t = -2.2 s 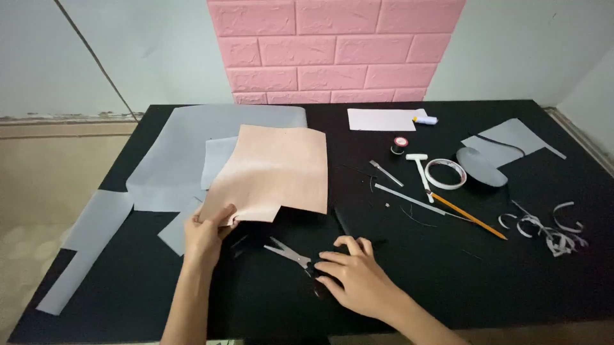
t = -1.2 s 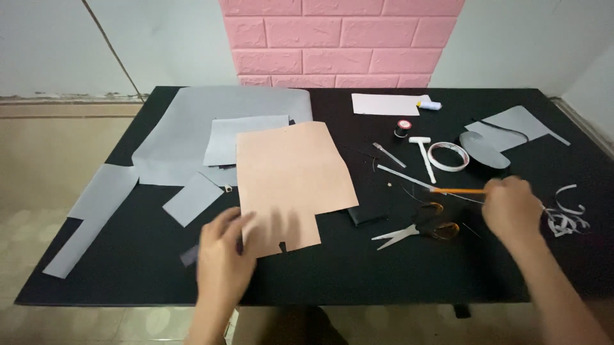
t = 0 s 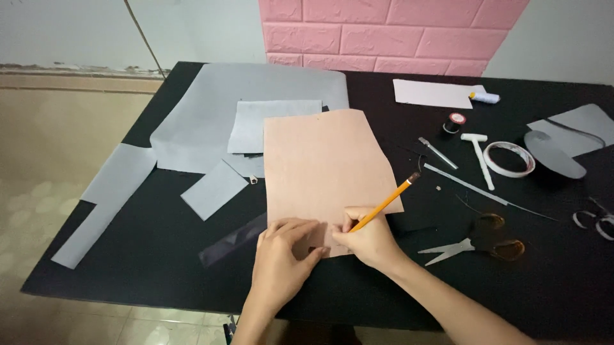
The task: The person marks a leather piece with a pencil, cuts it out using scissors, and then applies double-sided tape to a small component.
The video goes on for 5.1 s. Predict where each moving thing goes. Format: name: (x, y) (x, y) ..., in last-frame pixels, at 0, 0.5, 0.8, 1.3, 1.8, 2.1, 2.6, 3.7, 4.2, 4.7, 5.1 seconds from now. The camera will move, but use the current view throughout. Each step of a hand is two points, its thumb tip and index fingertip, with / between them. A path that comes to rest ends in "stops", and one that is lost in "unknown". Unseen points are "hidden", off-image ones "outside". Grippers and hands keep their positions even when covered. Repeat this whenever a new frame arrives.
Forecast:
orange pencil: (384, 204) (383, 204) (384, 204) (399, 202) (386, 204) (384, 202) (387, 206) (381, 203) (398, 214) (390, 206) (388, 203)

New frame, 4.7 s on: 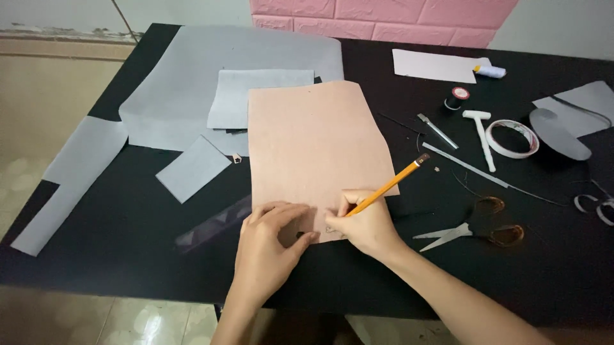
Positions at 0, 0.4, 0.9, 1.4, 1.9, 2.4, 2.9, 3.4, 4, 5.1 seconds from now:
orange pencil: (386, 188) (384, 184) (392, 184) (386, 183) (387, 181) (396, 180) (431, 140) (381, 178) (394, 189) (392, 186)
right hand: (327, 213)/(344, 224) (327, 217)/(342, 226) (335, 216)/(349, 220) (334, 219)/(349, 221) (333, 213)/(349, 220) (335, 209)/(352, 212) (385, 155)/(394, 177) (315, 199)/(339, 213) (330, 208)/(349, 220) (336, 215)/(351, 219)

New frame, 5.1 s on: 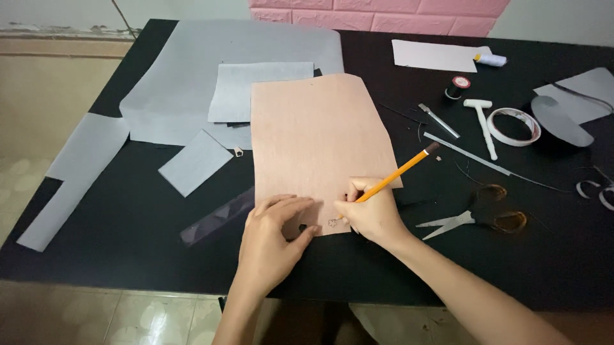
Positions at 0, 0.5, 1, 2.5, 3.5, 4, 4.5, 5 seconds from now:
large peach leather sheet: (319, 146) (319, 146) (319, 146) (319, 146) (323, 151) (297, 136) stops
orange-handled scissors: (476, 218) (476, 218) (476, 218) (477, 216) (354, 185) (374, 209) (354, 216) (353, 212)
orange pencil: (393, 176) (394, 175) (392, 174) (435, 165) stops
left hand: (316, 228)/(318, 202) (317, 228)/(316, 203) (317, 229)/(318, 203) (314, 205)/(263, 170) (313, 215)/(300, 195) (265, 173)/(253, 189) (281, 183)/(244, 207) (273, 180)/(261, 201)
right hand: (338, 206)/(354, 210) (337, 205)/(356, 208) (337, 202)/(353, 210) (514, 223)/(469, 193) (342, 201)/(333, 185) (371, 226)/(362, 230) (357, 232)/(343, 234) (357, 229)/(342, 228)

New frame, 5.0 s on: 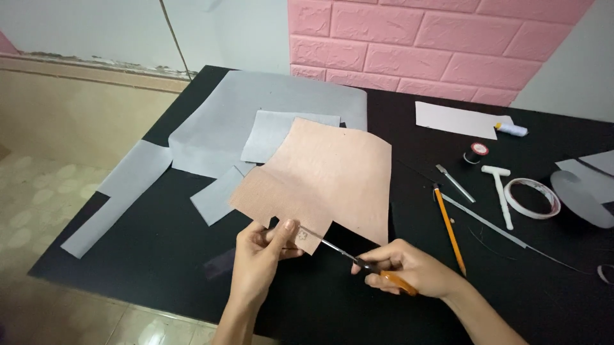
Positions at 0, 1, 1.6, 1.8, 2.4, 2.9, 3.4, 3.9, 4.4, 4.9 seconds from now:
large peach leather sheet: (321, 183) (325, 187) (328, 187) (322, 183) (302, 197) (291, 214) (285, 218) (283, 217) (282, 213) (271, 215)
orange-handled scissors: (362, 263) (348, 264) (345, 266) (332, 261) (310, 242) (274, 240) (266, 241) (265, 240) (250, 245) (231, 243)
left hand: (291, 221)/(277, 238) (307, 244)/(291, 242) (304, 242)/(288, 210) (283, 231)/(279, 236) (231, 235)/(219, 213) (209, 238)/(170, 245) (197, 238)/(152, 251) (181, 231)/(152, 240) (185, 223)/(205, 237) (171, 226)/(187, 229)
right hand: (364, 280)/(350, 276) (348, 280)/(339, 280) (341, 278)/(334, 277) (325, 274)/(321, 274) (329, 251)/(330, 257) (306, 238)/(301, 257) (287, 251)/(279, 260) (285, 251)/(270, 257) (272, 256)/(260, 260) (251, 256)/(241, 260)

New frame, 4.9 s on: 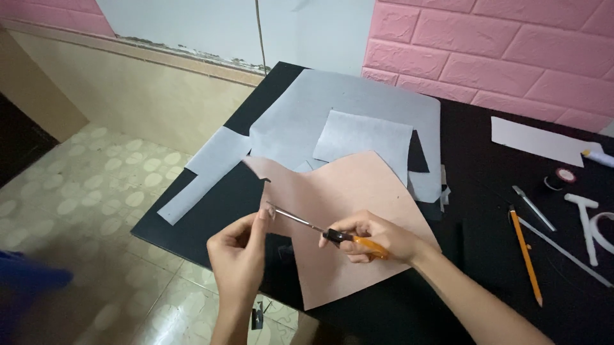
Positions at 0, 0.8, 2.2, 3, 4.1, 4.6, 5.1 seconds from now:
orange-handled scissors: (331, 235) (331, 234) (517, 185) (526, 198) (502, 209) stops
small marked peach leather piece: hidden hidden (492, 191) (487, 172) (496, 168) stops
left hand: (266, 210)/(276, 215) (279, 209)/(290, 215) (499, 195)/(493, 183) (491, 171)/(492, 178) (499, 172)/(494, 163) stops
right hand: (340, 249)/(322, 251) (340, 248)/(320, 247) (493, 197)/(497, 180) (506, 208)/(500, 193) (494, 226)/(474, 208) stops

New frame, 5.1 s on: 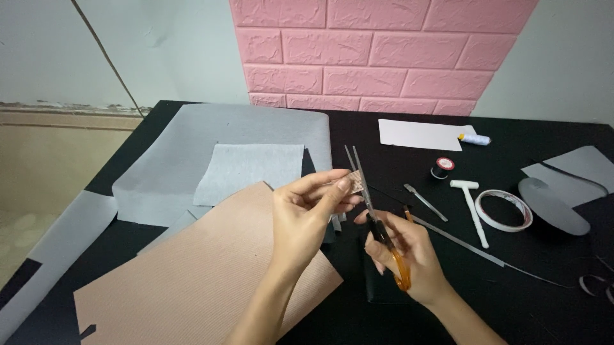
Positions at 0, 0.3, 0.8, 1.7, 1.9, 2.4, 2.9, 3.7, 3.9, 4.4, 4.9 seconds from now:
left hand: (348, 183)/(351, 174) (346, 184)/(349, 172) (343, 185)/(340, 163) (337, 184)/(297, 178) (337, 183)/(299, 178) (350, 184)/(342, 185) (352, 189)/(350, 187) (353, 186)/(351, 186) (351, 186)/(350, 183) stops

